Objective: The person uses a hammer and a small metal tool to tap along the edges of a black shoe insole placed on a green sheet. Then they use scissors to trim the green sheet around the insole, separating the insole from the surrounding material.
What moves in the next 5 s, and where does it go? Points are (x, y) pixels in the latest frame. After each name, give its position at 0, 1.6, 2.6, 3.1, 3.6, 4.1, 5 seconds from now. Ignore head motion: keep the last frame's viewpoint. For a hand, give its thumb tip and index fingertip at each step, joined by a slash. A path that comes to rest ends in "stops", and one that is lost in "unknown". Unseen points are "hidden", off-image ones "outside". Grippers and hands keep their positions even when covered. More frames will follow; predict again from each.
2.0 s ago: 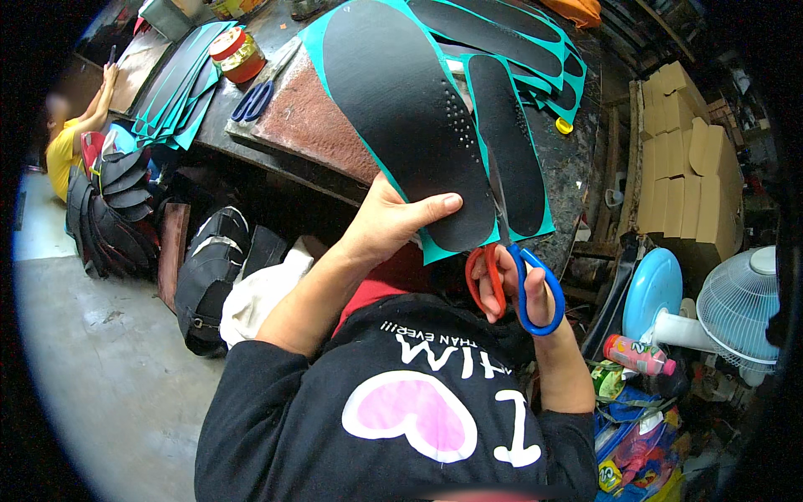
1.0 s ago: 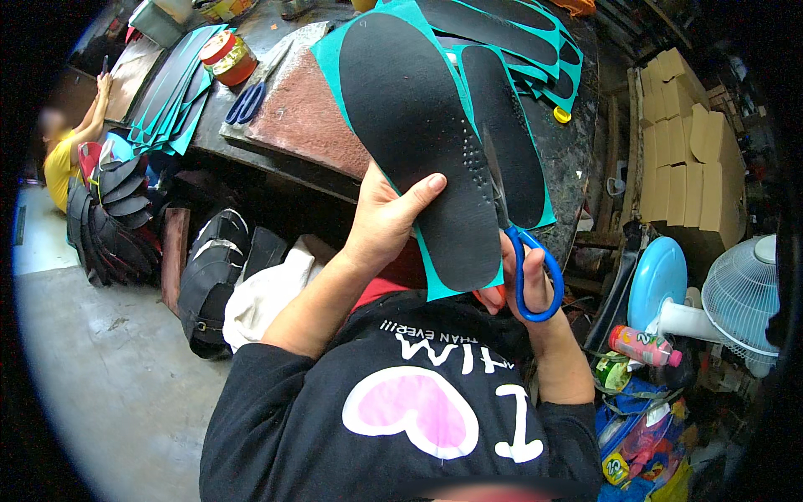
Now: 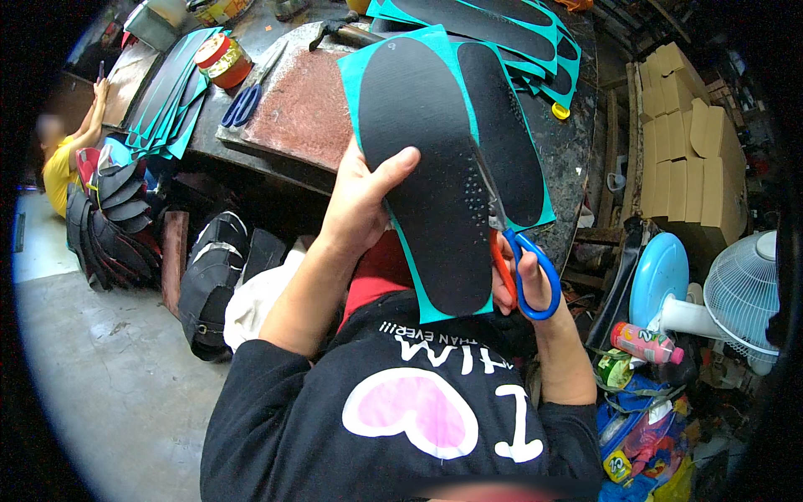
red and blue handled scissors: (504, 226) (531, 186) (538, 193) (543, 216) (508, 218) (513, 218) (515, 219)
black insole with green backing: (429, 173) (453, 201) (417, 213) (389, 208) (356, 121) (354, 119) (392, 109)
left hand: (417, 158)/(409, 118) (461, 173)/(449, 129) (434, 202)/(444, 149) (399, 202)/(427, 155) (406, 180)/(414, 126) (432, 163)/(439, 146) (451, 178)/(451, 154)
right hand: (536, 255)/(479, 255) (570, 217)/(488, 214) (589, 225)/(506, 226) (587, 239)/(528, 259) (529, 237)/(492, 244) (557, 243)/(487, 255) (559, 248)/(486, 253)

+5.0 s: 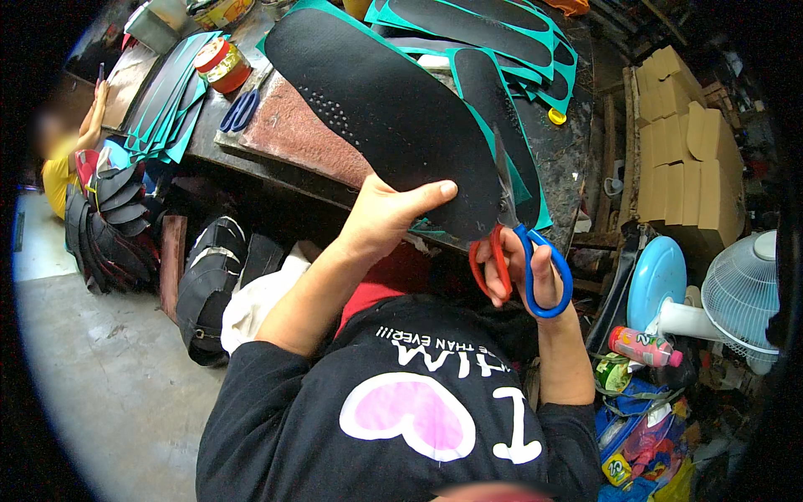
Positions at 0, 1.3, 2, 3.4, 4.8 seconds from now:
red and blue handled scissors: (512, 225) (516, 218) (520, 227) (536, 179) (504, 217)
black insole with green backing: (389, 115) (444, 153) (456, 186) (443, 201) (353, 159)
left hand: (448, 184)/(448, 160) (449, 253)/(461, 203) (462, 169)/(431, 111) (473, 125)/(476, 121) (448, 150)/(456, 151)
right hand: (556, 253)/(483, 259) (553, 243)/(487, 253) (544, 245)/(474, 222) (586, 205)/(498, 214) (530, 253)/(484, 247)

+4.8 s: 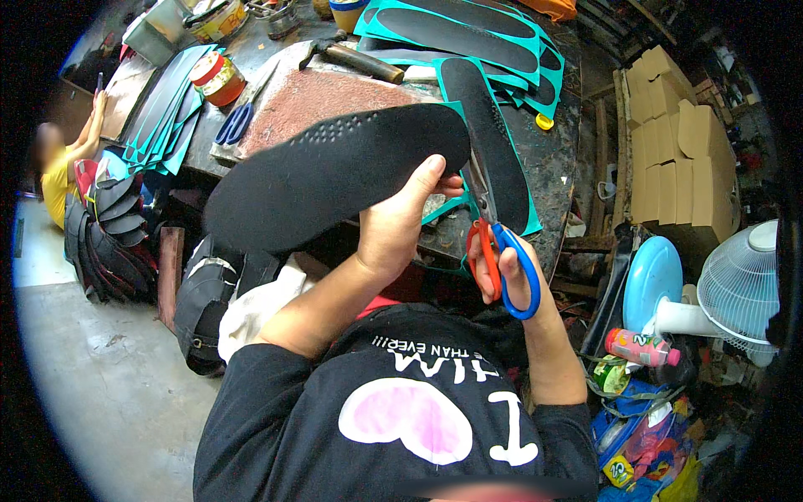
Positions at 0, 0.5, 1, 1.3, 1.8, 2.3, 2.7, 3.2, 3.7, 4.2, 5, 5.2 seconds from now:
red and blue handled scissors: (491, 222) (491, 217) (495, 225) (498, 229) (494, 235) (504, 219) (567, 212) (603, 231) (548, 205) (501, 258) (510, 267) (512, 260)
black insole with green backing: (339, 169) (364, 185) (362, 180) (356, 159) (359, 137) (346, 104) (347, 111) stops
black insole with green backing: (492, 144) (492, 144) (492, 144) (492, 144) (492, 144) (492, 144) (492, 144) (516, 86) (475, 147) (425, 111) (424, 116) (444, 130)
left hand: (434, 158)/(442, 159) (447, 186)/(460, 188) (446, 187)/(455, 189) (435, 176)/(443, 172) (426, 168)/(427, 162) (387, 167)/(372, 153) (451, 91)/(489, 77) (502, 58)/(488, 45) (470, 205)/(466, 178) (460, 182)/(435, 131) (458, 194)/(428, 136) (470, 209)/(447, 148)
right hand: (516, 256)/(473, 252) (530, 246)/(459, 237) (528, 261)/(471, 251) (535, 259)/(480, 266) (534, 261)/(476, 272) (510, 236)/(489, 247) (579, 244)/(541, 226) (611, 271)/(566, 234) (483, 235)/(510, 215) (528, 298)/(473, 265) (545, 304)/(482, 295) (543, 299)/(478, 281)

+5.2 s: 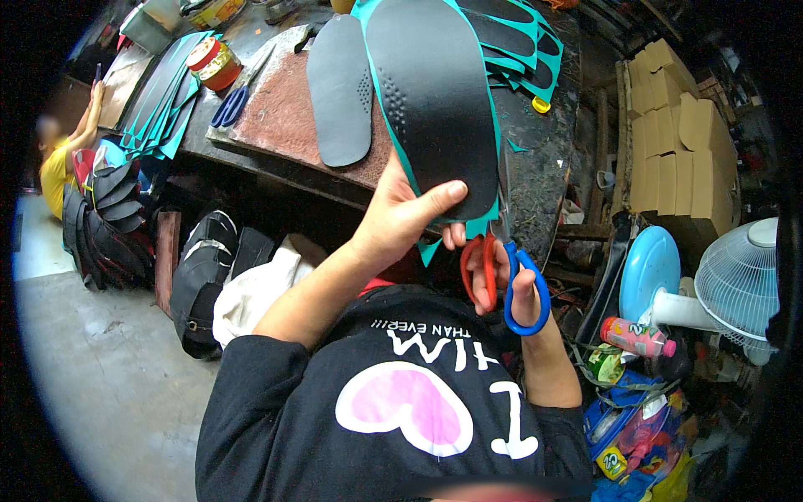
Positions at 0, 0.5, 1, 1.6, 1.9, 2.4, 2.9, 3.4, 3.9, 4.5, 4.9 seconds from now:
red and blue handled scissors: (504, 240) (513, 238) (512, 236) (514, 233) (520, 217) (517, 209) (524, 191) (521, 188) (523, 199) (523, 213) (492, 207)
black insole with green backing: (434, 107) (451, 116) (443, 132) (445, 150) (453, 161) (449, 174) (449, 182) (414, 196) (393, 205) (363, 191) (334, 126)
left hand: (461, 187)/(439, 126) (473, 220)/(462, 160) (457, 167)/(427, 109) (458, 185)/(440, 135) (465, 205)/(450, 151) (449, 145)/(430, 98) (460, 150)/(447, 101) (441, 166)/(446, 117) (418, 190)/(440, 134) (358, 108)/(402, 101) (419, 150)/(413, 127)
right hand: (534, 278)/(470, 262) (541, 272)/(472, 243) (537, 262)/(457, 244) (531, 259)/(467, 226) (547, 246)/(476, 220) (545, 239)/(472, 222) (560, 226)/(481, 223) (560, 214)/(490, 224) (566, 230)/(499, 237) (558, 227)/(505, 250) (520, 233)/(475, 239)

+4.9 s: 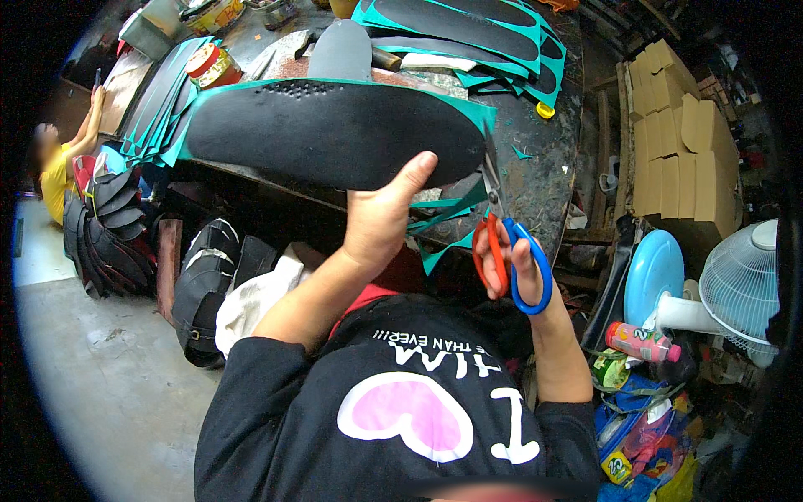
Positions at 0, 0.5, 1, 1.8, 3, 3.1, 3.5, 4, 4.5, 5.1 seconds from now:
red and blue handled scissors: (498, 217) (507, 233) (507, 234) (505, 232) (522, 221) (522, 221) (516, 208) (525, 202) (530, 180) (524, 177)
black insole with green backing: (336, 134) (346, 109) (376, 111) (411, 132) (454, 182) (454, 183) (448, 179) (465, 202) (468, 202) (418, 199)
left hand: (424, 158)/(418, 135) (422, 157)/(414, 131) (431, 173)/(426, 142) (439, 218)/(442, 173) (463, 184)/(431, 118) (460, 183)/(430, 119) (455, 189)/(437, 122) (462, 125)/(467, 119) (467, 97)/(475, 96) (466, 119)/(469, 117)
right hand: (527, 244)/(481, 249) (545, 255)/(491, 272) (543, 255)/(490, 272) (543, 251)/(487, 267) (555, 234)/(482, 205) (555, 236)/(477, 212) (554, 228)/(490, 242) (554, 218)/(475, 188) (565, 196)/(475, 172) (583, 205)/(492, 213)

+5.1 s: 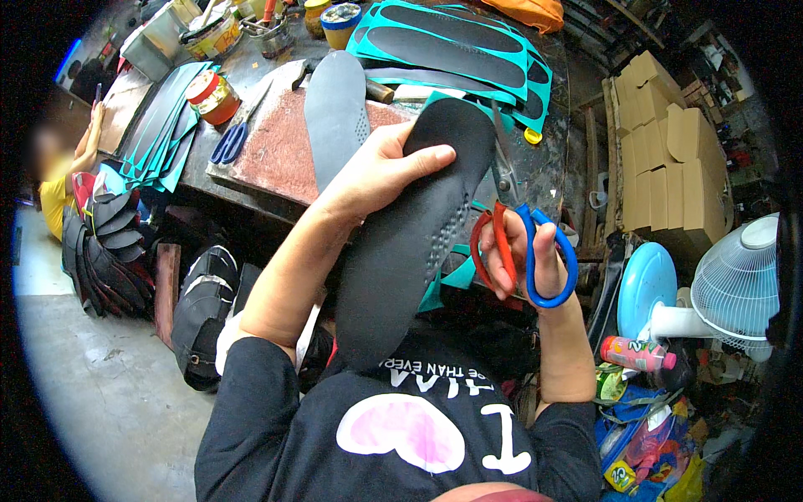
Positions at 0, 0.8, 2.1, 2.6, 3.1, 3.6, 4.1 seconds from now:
red and blue handled scissors: (512, 206) (519, 235) (489, 236) (499, 256) (500, 234) (525, 224) (603, 223)
black insole with green backing: (412, 228) (393, 228) (348, 176) (331, 138) (349, 117) (338, 86) (338, 86)
green sheet with two black insoles: (443, 44) (443, 44) (443, 44) (443, 44) (443, 44) (443, 44) (486, 1)
left hand: (455, 153)/(459, 150) (389, 127)/(422, 128) (432, 183)/(434, 173) (416, 184)/(416, 170) (350, 172)/(316, 137) (450, 74)/(462, 50) (466, 26)/(477, 12)
right hand: (567, 230)/(482, 241) (563, 255)/(500, 275) (528, 262)/(465, 269) (529, 273)/(488, 293) (523, 250)/(486, 274) (552, 241)/(508, 260) (629, 247)/(567, 229)

